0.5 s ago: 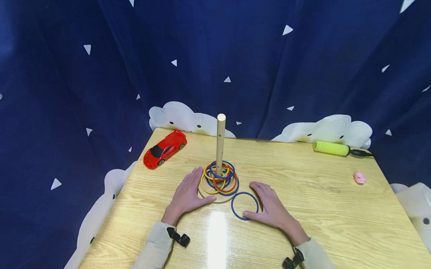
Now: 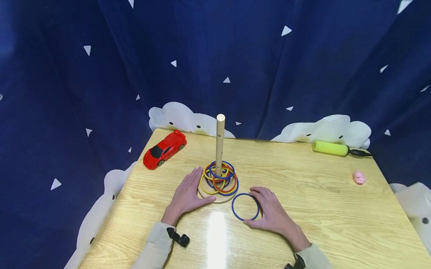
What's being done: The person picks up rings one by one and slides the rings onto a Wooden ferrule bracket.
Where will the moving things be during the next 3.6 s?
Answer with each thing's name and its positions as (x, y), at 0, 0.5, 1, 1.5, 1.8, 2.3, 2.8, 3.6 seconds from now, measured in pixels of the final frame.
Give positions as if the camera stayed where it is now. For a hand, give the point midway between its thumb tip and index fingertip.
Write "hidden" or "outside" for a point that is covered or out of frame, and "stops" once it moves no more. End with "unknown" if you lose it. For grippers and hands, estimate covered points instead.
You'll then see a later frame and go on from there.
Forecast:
blue plastic ring: (246, 207) (248, 208) (252, 196) (256, 170) (255, 149) (241, 123) (223, 142) hidden
right hand: (248, 207) (250, 209) (255, 197) (260, 171) (259, 150) (246, 125) (229, 144) unknown

